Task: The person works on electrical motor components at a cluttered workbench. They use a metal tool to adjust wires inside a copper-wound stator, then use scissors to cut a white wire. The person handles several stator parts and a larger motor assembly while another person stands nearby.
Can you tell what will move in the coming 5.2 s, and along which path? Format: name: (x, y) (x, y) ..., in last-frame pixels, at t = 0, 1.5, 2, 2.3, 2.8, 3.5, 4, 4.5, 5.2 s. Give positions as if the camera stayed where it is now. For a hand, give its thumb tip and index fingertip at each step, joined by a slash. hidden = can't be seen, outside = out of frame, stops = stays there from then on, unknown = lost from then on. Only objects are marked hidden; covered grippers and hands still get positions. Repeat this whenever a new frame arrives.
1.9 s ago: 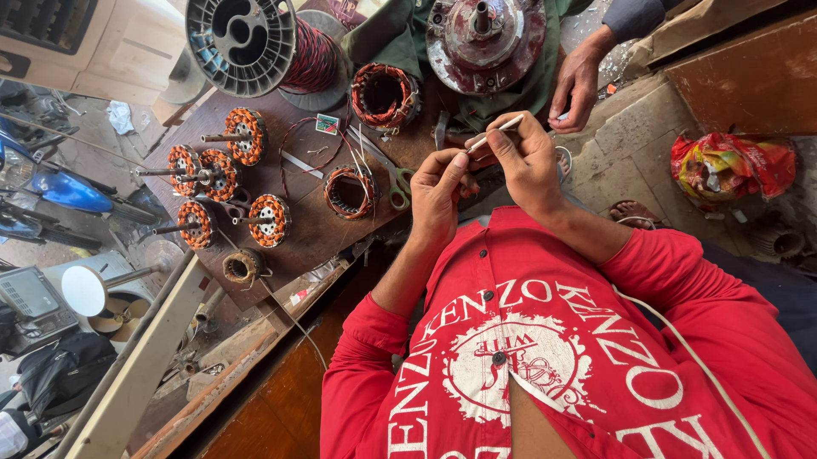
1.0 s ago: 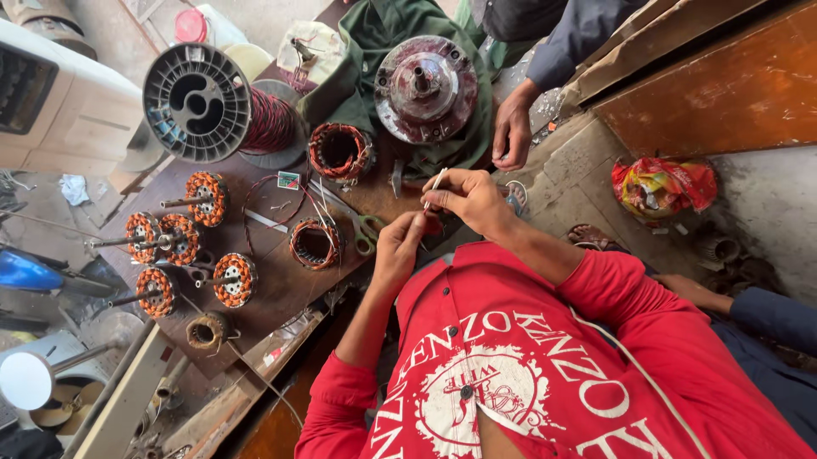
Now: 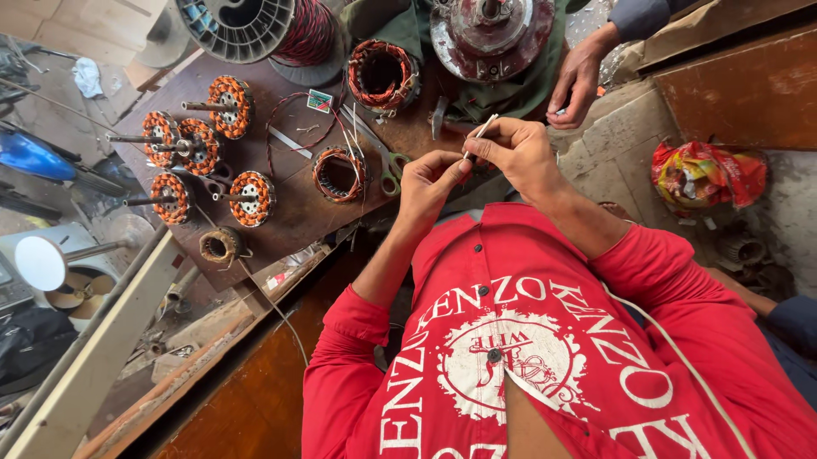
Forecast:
green-handled scissors: (387, 158) (376, 147) (425, 187) (422, 192) (422, 173) (435, 173) (430, 154) (424, 142) (424, 142)
long white insulating sleeve: (483, 130) (341, 114) stops
thin red lead wire: (465, 158) (341, 195) (348, 186) (355, 154) (358, 146) (364, 142) (380, 167) (408, 195) (430, 202)
left hand: (463, 164)/(467, 162) (336, 202)/(339, 194) (343, 188)/(347, 182) (356, 160)/(357, 157) (361, 151)/(362, 148) (367, 150)/(363, 143) (376, 175)/(383, 168) (409, 201)/(409, 196) (421, 200)/(428, 199)
right hand: (473, 142)/(470, 140) (391, 179)/(390, 152) (427, 203)/(424, 187) (437, 232)/(423, 176) (433, 210)/(425, 157) (442, 206)/(430, 155) (447, 180)/(435, 147) (424, 196)/(413, 185) (467, 115)/(490, 51)

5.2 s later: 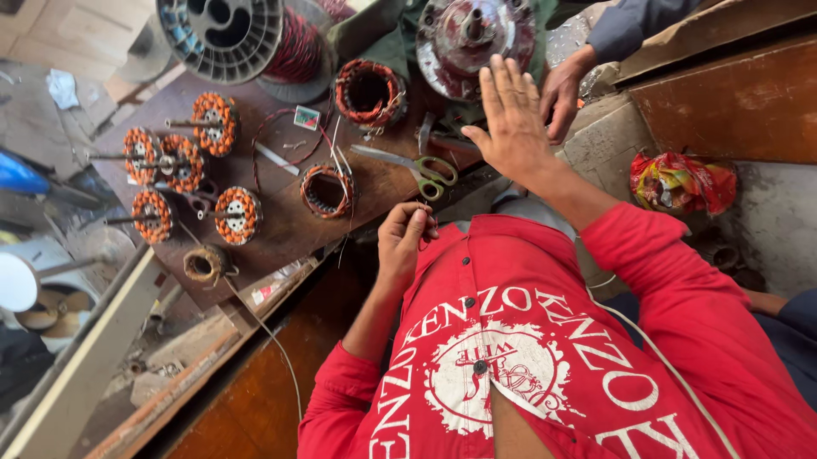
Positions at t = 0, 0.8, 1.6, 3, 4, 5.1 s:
thin red lead wire: (428, 214) (428, 199) hidden (400, 223) hidden hidden
left hand: (419, 212)/(426, 211) (422, 200)/(429, 198) (409, 190)/(414, 186) (391, 220)/(398, 218) (405, 198)/(410, 191) (351, 261)/(358, 256)
right hand: (464, 130)/(487, 69) (457, 117)/(481, 54) (429, 161)/(428, 151) (455, 127)/(484, 68) (465, 124)/(480, 73) (283, 147)/(285, 136)

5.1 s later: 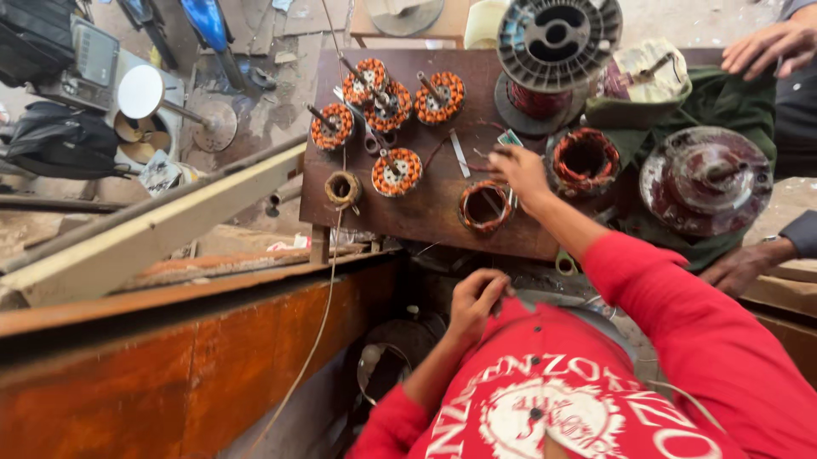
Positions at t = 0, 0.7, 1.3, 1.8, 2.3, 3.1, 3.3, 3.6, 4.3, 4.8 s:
copper-wound fan stator with shaft: (439, 98) (470, 116) outside (815, 205) (799, 203) (806, 207) outside (800, 216) (800, 219) (799, 226)
thin red lead wire: hidden hidden (584, 296) (618, 313) (619, 309) (622, 303) (649, 294) (701, 278) (741, 268) (743, 273)
left hand: (498, 281)/(506, 282) (447, 278)/(454, 278) (580, 289)/(585, 293) (615, 306)/(619, 310) (615, 302)/(620, 305) (619, 299)/(621, 303) (636, 286)/(635, 291) (696, 254)/(694, 261) (741, 244)/(739, 247) (741, 250)/(737, 253)
right hand: (495, 155)/(496, 146) (486, 115)/(488, 109) outside outside (815, 227)/(814, 213) outside outside outside/(804, 228) outside/(796, 234) outside/(799, 242)

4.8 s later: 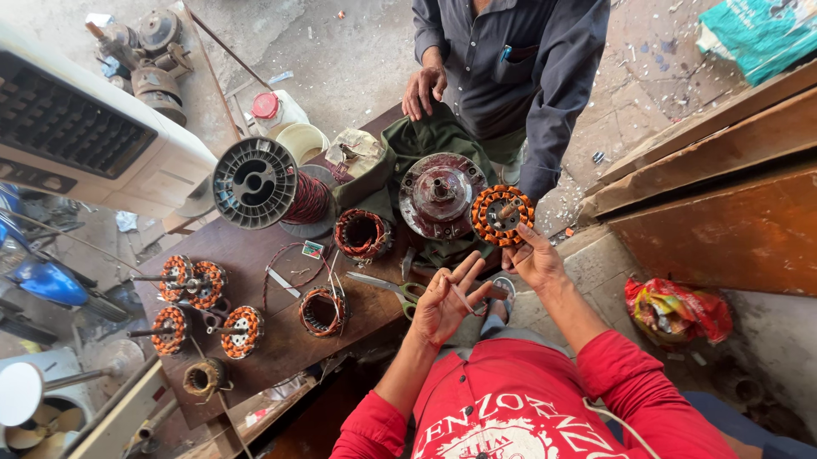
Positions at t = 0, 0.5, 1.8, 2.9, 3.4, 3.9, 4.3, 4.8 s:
copper-wound fan stator with shaft: (503, 214) (406, 260) (255, 249) stops
thin red lead wire: (458, 292) (396, 349) hidden (332, 373) (361, 311) (372, 309) stops
left hand: (444, 278)/(447, 280) (383, 341)/(394, 342) (262, 343)/(271, 341) (314, 353)/(320, 353) (357, 311)/(360, 308) (372, 311)/(370, 307) stops
right hand: (523, 225)/(512, 224) (420, 267)/(410, 252) (354, 280)/(364, 261) (337, 285)/(331, 264) (382, 304)/(382, 303) (379, 319)/(376, 298) (383, 304)/(386, 306) (379, 305)/(384, 304)

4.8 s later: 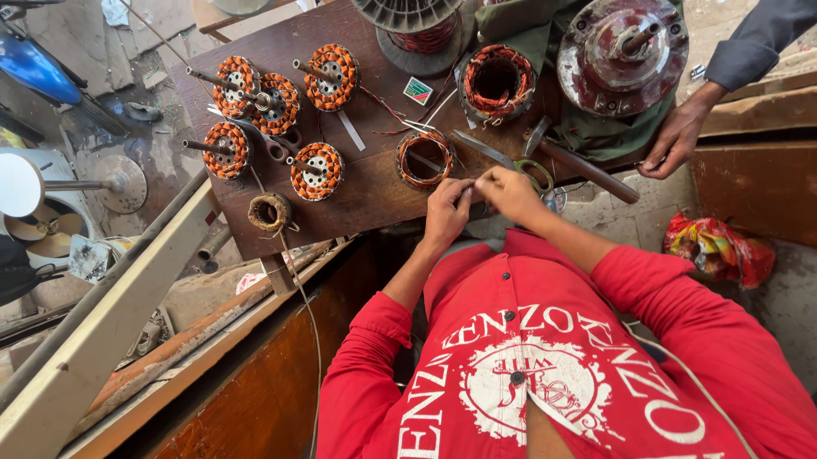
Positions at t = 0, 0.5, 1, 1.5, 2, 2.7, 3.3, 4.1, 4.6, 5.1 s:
thin red lead wire: (474, 184) (474, 177) (473, 180) (474, 180) (475, 184) (483, 182) (482, 184) (463, 182) (461, 190) (456, 209)
left hand: (470, 189)/(471, 180) (467, 188)/(471, 177) (467, 187)/(471, 177) (467, 188)/(471, 179) (472, 189)/(471, 176) (479, 194)/(480, 179) (477, 190)/(477, 180) (457, 188)/(461, 181) (451, 195)/(455, 188) (443, 203)/(452, 194)
right hand: (482, 179)/(484, 180) (481, 182)/(484, 183) (478, 187)/(479, 186) (480, 180)/(482, 185) (484, 182)/(485, 185) (487, 186)/(485, 179) (490, 183)/(490, 179) (471, 185)/(473, 183) (465, 195)/(467, 185) (461, 210)/(461, 207)

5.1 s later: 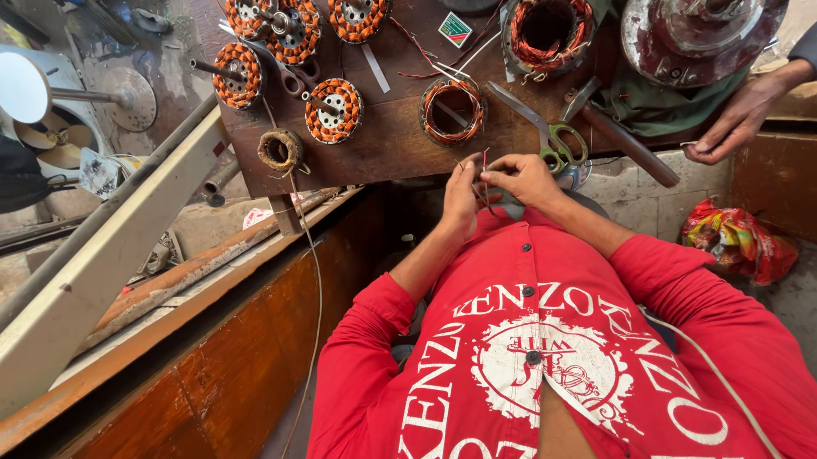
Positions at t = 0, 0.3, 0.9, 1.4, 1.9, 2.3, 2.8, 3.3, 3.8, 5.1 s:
short white insulating sleeve: (485, 182) (484, 178) (487, 155) (478, 146) stops
thin red lead wire: (481, 172) (482, 169) (489, 194) (472, 181) (504, 163) (503, 153) stops
left hand: (468, 164)/(479, 155) (470, 168)/(485, 161) (481, 172)/(497, 168) (464, 171)/(468, 166) (495, 166)/(494, 157) (499, 162)/(498, 151) (496, 166)/(497, 150) (492, 170)/(499, 149) (491, 171)/(499, 150) (496, 164)/(495, 150)
right hand: (487, 174)/(488, 170) (486, 160)/(484, 161) (491, 138)/(492, 132) (494, 136)/(492, 140) (514, 166)/(517, 131) (506, 161)/(506, 144) (504, 161)/(507, 155) (509, 152)/(508, 165) stops

